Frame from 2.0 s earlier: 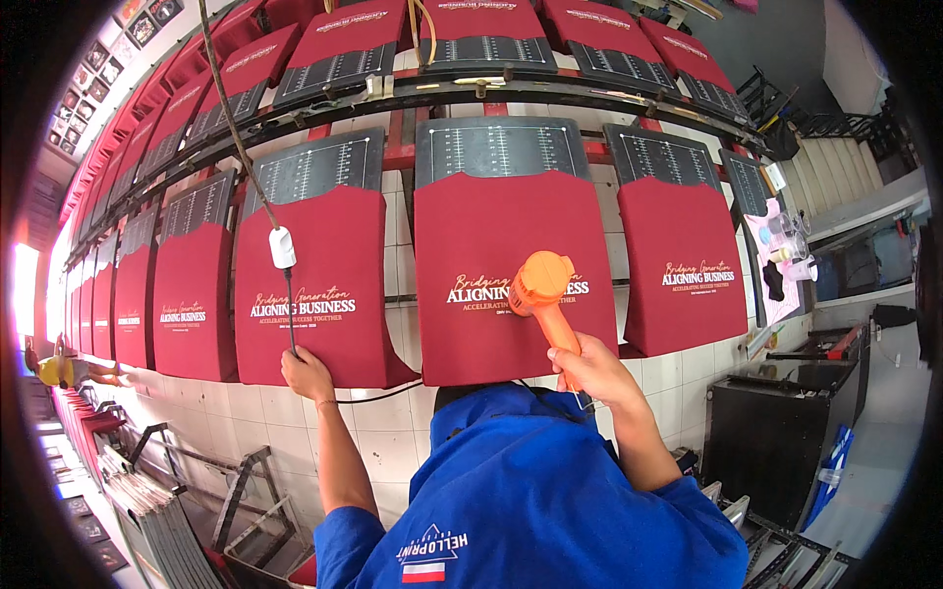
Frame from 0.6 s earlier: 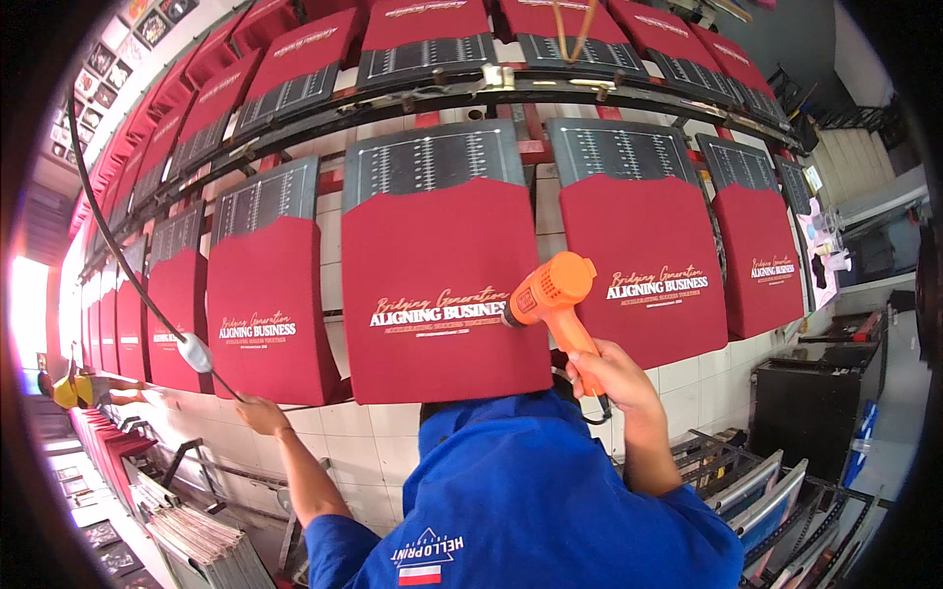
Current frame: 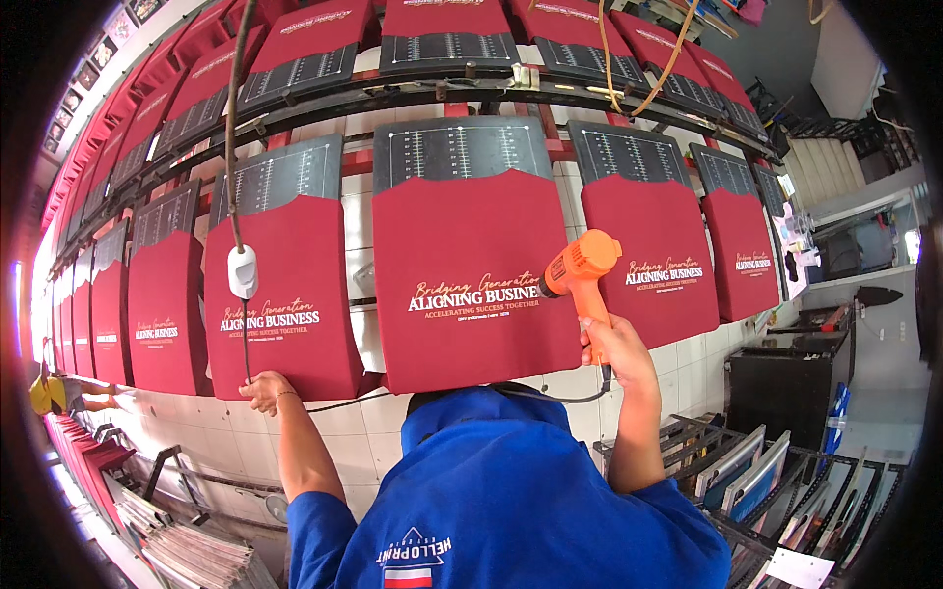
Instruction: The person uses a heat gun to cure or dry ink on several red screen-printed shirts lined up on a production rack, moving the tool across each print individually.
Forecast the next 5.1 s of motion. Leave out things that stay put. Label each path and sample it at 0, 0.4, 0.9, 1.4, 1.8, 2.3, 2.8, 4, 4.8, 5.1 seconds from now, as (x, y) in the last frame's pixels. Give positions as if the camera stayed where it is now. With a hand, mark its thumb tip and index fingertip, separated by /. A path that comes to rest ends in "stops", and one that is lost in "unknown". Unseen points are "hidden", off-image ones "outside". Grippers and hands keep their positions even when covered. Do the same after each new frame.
orange heat gun: (584, 274) (583, 282) (581, 282) (568, 281) (566, 278) (556, 278) (547, 278) (544, 288) (516, 295) (510, 296)
power cord with white plug socket: (242, 272) (239, 276) (252, 274) (240, 265) (239, 266) (254, 270) hidden (246, 263) (291, 252) (314, 255)
right hand: (585, 320)/(581, 328) (588, 328)/(585, 334) (584, 331)/(580, 334) (576, 330)/(571, 332) (570, 328)/(567, 334) (561, 330)/(559, 336) (552, 332)/(551, 336) (536, 352)/(535, 346) (509, 357)/(510, 350) (504, 358)/(505, 351)

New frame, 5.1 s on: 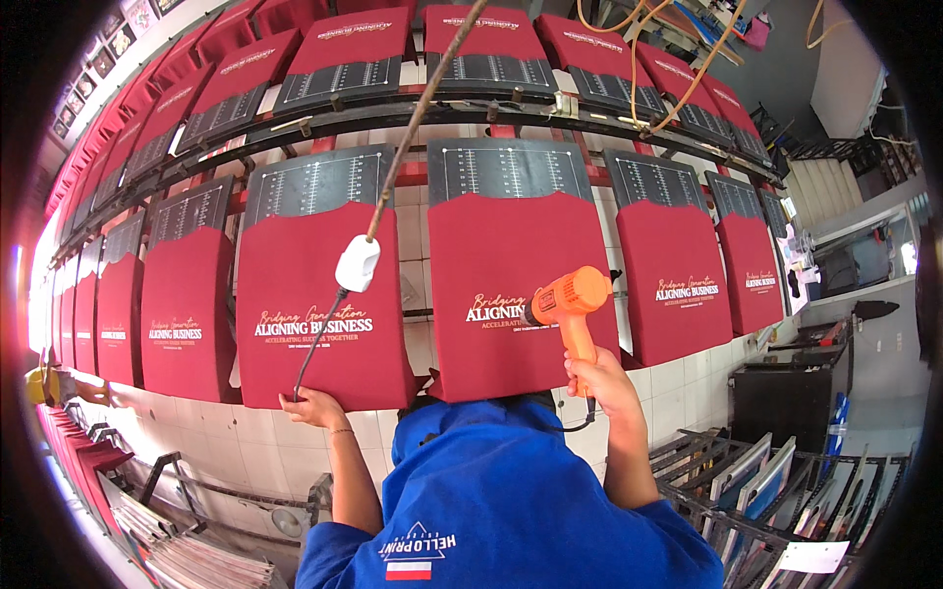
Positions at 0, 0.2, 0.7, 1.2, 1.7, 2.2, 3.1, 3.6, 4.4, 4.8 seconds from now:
orange heat gun: (572, 306) (570, 305) (561, 305) (550, 301) (544, 302) (530, 301) (512, 303) (500, 308) (517, 300) (556, 319)
power cord with white plug socket: (357, 264) (354, 266) (355, 262) (343, 254) (353, 260) (360, 264) (357, 260) (358, 261) (358, 259) (301, 277)
left hand: (294, 388)/(279, 398) (294, 388)/(279, 397) (297, 389)/(277, 396) (297, 388)/(279, 397) (298, 388)/(280, 396) (298, 389)/(281, 396) (300, 390)/(283, 397) (301, 390)/(282, 396) (299, 390)/(283, 396) (266, 398)/(258, 398)
right hand: (567, 363)/(565, 357) (564, 361)/(563, 356) (556, 361)/(554, 357) (547, 360)/(545, 355) (541, 361)/(539, 354) (529, 359)/(528, 353) (512, 363)/(512, 356) (507, 368)/(504, 359) (523, 359)/(523, 355) (558, 377)/(558, 372)

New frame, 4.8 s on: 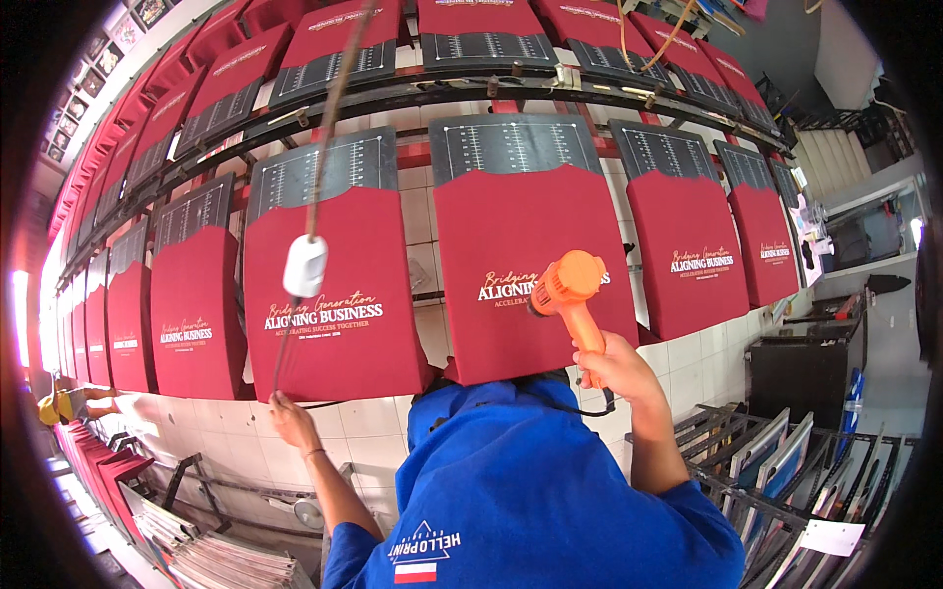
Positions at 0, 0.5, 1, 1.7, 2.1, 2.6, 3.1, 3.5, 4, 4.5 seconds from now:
orange heat gun: (570, 294) (563, 294) (574, 297) (603, 296) (616, 295) (601, 301) (526, 302) (389, 283) (358, 292) (359, 296)
power cord with white plug socket: (305, 267) (200, 291) (279, 218) (286, 211) (286, 211) (286, 211) (286, 211) (100, 274) hidden (103, 368)
left hand: (279, 392)/(271, 392) (222, 393)/(225, 401) (250, 375)/(241, 371) (498, 302)/(475, 274) (507, 321)/(485, 290) (517, 327)/(496, 295) (302, 288)/(268, 282) (138, 371)/(138, 365) (108, 441)/(108, 445) (158, 414)/(162, 418)
right hand: (574, 355)/(575, 350) (569, 359)/(566, 350) (577, 358)/(575, 349) (602, 352)/(603, 350) (614, 351)/(614, 349) (604, 356)/(601, 348) (538, 363)/(534, 352) (396, 345)/(402, 343) (351, 353)/(364, 353) (350, 352)/(361, 357)

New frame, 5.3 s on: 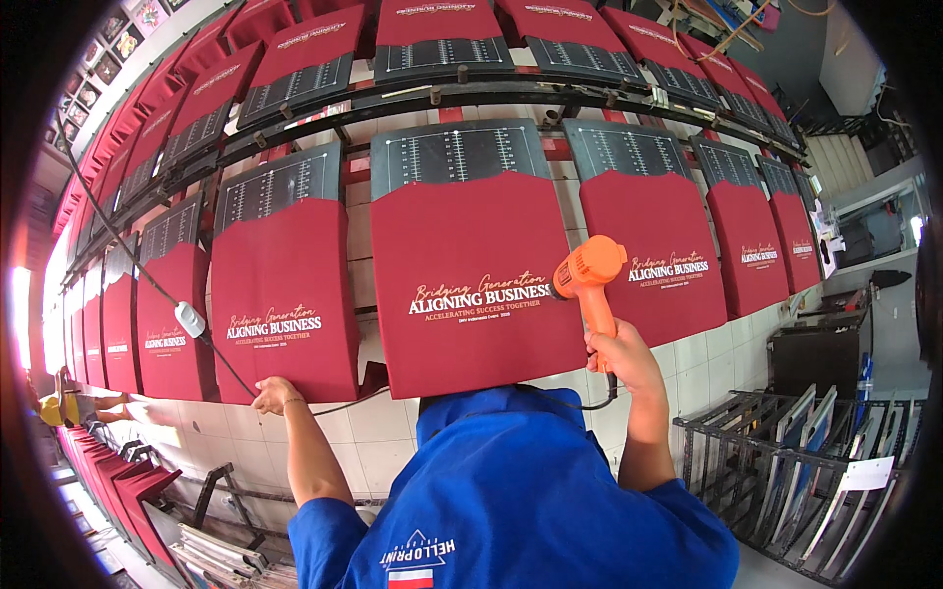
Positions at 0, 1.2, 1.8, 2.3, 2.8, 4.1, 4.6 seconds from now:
orange heat gun: (591, 280) (560, 280) (544, 281) (539, 279) (527, 280) (494, 285) (484, 284)
right hand: (589, 334)/(587, 332) (565, 338)/(564, 333) (554, 337)/(555, 335) (547, 336)/(548, 335) (536, 337)/(539, 337) (499, 343)/(502, 342) (486, 345)/(489, 344)

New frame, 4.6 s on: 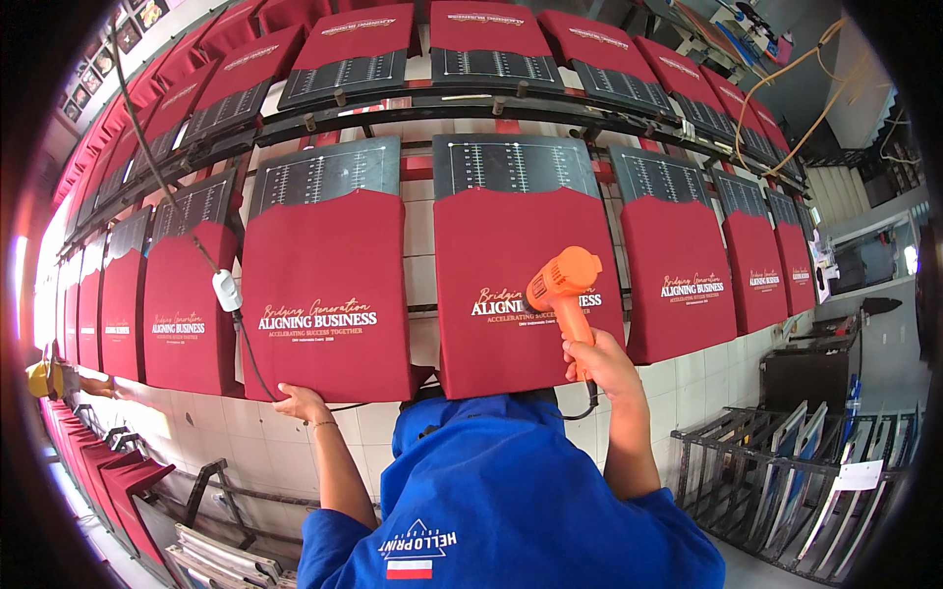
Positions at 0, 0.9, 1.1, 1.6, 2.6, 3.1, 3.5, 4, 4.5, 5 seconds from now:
orange heat gun: (566, 290) (547, 292) (540, 292) (531, 293) (509, 296) (502, 297) (502, 296) (507, 284) (519, 290) (553, 310)
right hand: (566, 345)/(564, 345) (551, 346)/(549, 345) (548, 346)/(546, 346) (541, 348)/(539, 348) (520, 350)/(523, 351) (511, 355)/(515, 353) (510, 354)/(515, 355) (512, 345)/(516, 345) (528, 348)/(534, 351) (563, 365)/(565, 366)

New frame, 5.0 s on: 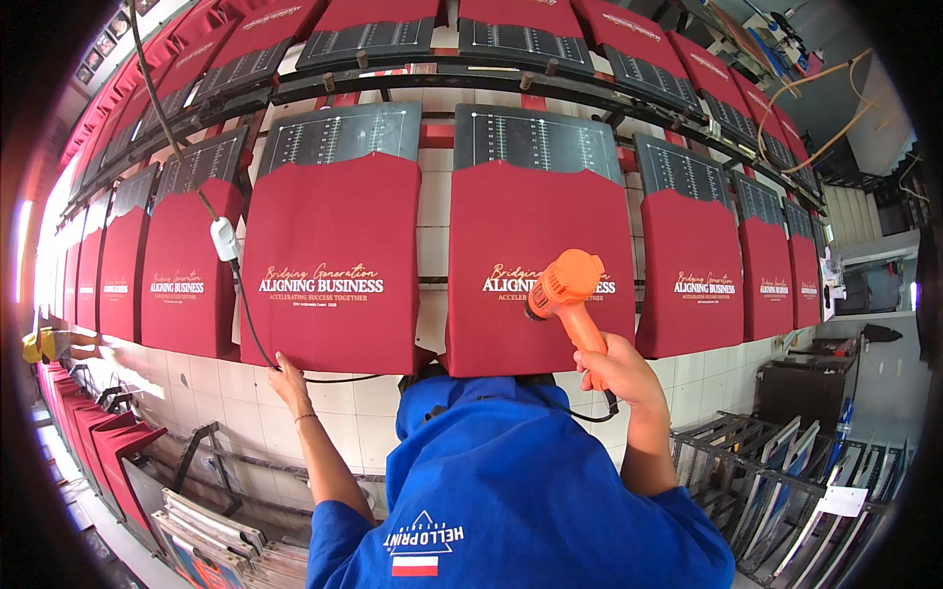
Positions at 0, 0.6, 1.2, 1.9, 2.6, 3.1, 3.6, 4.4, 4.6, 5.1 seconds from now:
orange heat gun: (567, 293) (568, 295) (592, 294) (618, 298) (580, 301) (385, 264) (361, 277) (364, 278) (367, 284) (358, 283)
power cord with white plug socket: (224, 240) (232, 218) (232, 218) (232, 218) (232, 218) (146, 308) (163, 277) (143, 276) (150, 266) (148, 262)
left hand: (277, 350)/(281, 359) (336, 331)/(306, 322) (506, 298)/(484, 263) (515, 320)/(495, 284) (442, 310)/(411, 278) (179, 351)/(158, 351) (168, 334)/(162, 346) stops
right hand: (574, 352)/(575, 352) (575, 353)/(577, 353) (597, 350)/(598, 350) (620, 352)/(619, 351) (589, 357)/(580, 345) (392, 325)/(397, 327) (347, 331)/(357, 339) (351, 334)/(360, 338) stops

